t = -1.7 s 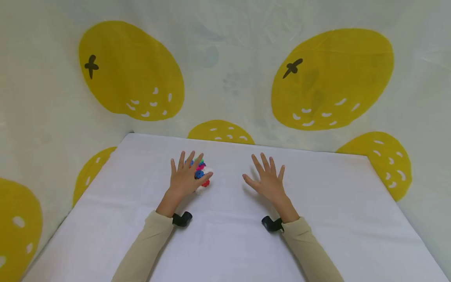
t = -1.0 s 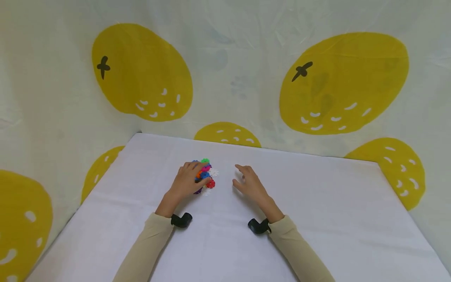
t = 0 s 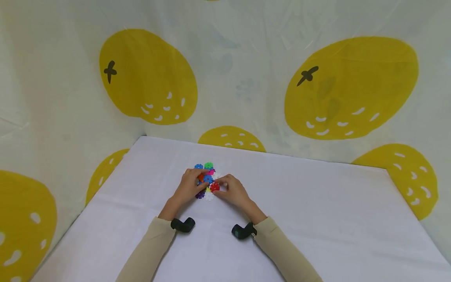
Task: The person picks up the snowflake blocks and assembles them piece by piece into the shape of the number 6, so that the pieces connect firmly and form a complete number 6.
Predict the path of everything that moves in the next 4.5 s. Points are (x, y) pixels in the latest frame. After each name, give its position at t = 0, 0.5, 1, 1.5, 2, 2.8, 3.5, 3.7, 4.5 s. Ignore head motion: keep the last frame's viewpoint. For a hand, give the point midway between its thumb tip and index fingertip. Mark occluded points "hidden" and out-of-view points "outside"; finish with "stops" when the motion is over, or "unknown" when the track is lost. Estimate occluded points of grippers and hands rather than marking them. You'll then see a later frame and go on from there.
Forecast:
red snowflake block: (214, 187) (216, 185) (217, 181) (217, 181) (218, 183) (216, 179) (215, 178) (213, 175) (211, 173)
right hand: (218, 188) (222, 184) (224, 179) (223, 178) (223, 181) (223, 180) (221, 183) (221, 181) (225, 175)

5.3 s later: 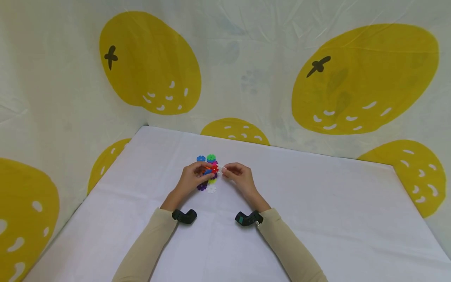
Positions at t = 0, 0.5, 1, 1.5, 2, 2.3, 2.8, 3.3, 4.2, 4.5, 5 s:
white snowflake block: (211, 188) (211, 188) (211, 188) (211, 188) (211, 188) (212, 187) (214, 185) (221, 174) (225, 169) (225, 170) (223, 173)
right hand: (227, 170) (226, 172) (224, 174) (222, 179) (215, 187) (216, 187) (219, 182) (227, 170) stops

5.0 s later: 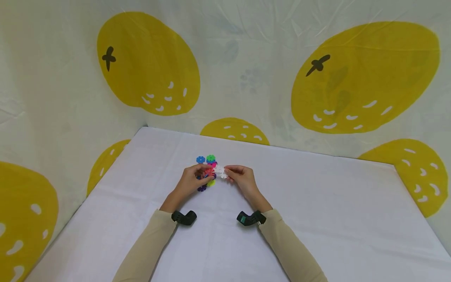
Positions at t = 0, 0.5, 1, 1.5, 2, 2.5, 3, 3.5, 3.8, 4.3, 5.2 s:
blue snowflake block: hidden (205, 181) (208, 183) (212, 186) (210, 192) (207, 194) stops
red snowflake block: (209, 172) (212, 175) (212, 176) (212, 177) (209, 183) (207, 186) stops
white snowflake block: (216, 172) (217, 172) (215, 173) (216, 171) (212, 178) (210, 179) stops
white snowflake block: (223, 173) (223, 171) (220, 172) (221, 168) (217, 171) (215, 172) (213, 172) stops

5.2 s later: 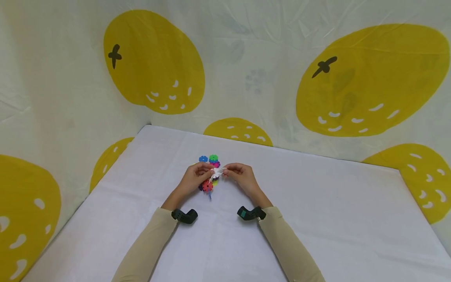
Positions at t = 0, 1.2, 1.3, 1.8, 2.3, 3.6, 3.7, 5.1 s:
blue snowflake block: (210, 197) (213, 197) (213, 197) (214, 197) (214, 196) (211, 197) (210, 198) (210, 207)
red snowflake block: (208, 186) (209, 189) (209, 189) (209, 189) (209, 188) (207, 190) (206, 189) (204, 201)
white snowflake block: (211, 180) (210, 182) (210, 182) (211, 182) (210, 181) (208, 182) (208, 182) (203, 194)
white snowflake block: (215, 174) (213, 175) (213, 175) (214, 175) (213, 174) (212, 176) (212, 176) (203, 186)
white snowflake block: (221, 170) (219, 171) (219, 171) (218, 170) (218, 170) (217, 172) (217, 171) (208, 180)

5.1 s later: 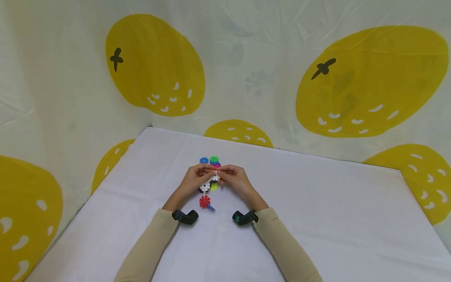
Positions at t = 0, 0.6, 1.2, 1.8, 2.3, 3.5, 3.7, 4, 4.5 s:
blue snowflake block: (211, 208) (211, 207) (212, 208) (213, 205) (212, 206) (219, 208) stops
purple snowflake block: hidden (218, 179) (218, 177) (220, 173) (219, 173) (217, 172) stops
yellow snowflake block: (214, 186) (214, 186) (214, 186) (214, 186) (214, 186) (215, 184) (216, 184) (218, 180) (224, 173)
right hand: (222, 172) (219, 179) (223, 175) (226, 173) (226, 174) (219, 183) (220, 184) (224, 179) (230, 169)

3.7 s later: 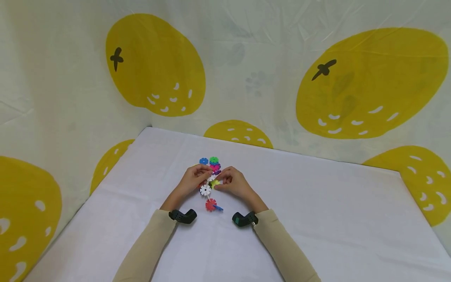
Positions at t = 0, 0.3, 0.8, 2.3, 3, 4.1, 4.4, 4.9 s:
white snowflake block: (205, 190) (206, 190) (206, 189) (206, 189) (201, 197) stops
white snowflake block: (208, 183) (209, 183) (209, 181) (209, 181) (202, 190) stops
white snowflake block: (212, 178) (212, 178) (212, 176) (213, 176) (204, 183) (200, 183) stops
purple snowflake block: (216, 172) (218, 172) (217, 171) (218, 172) (209, 178) stops
yellow snowflake block: (216, 184) (218, 181) (224, 174) (225, 171) (217, 173) (212, 172) stops
right hand: (220, 185) (223, 180) (230, 170) (230, 169) (223, 171) (212, 188) (211, 187) (218, 181)

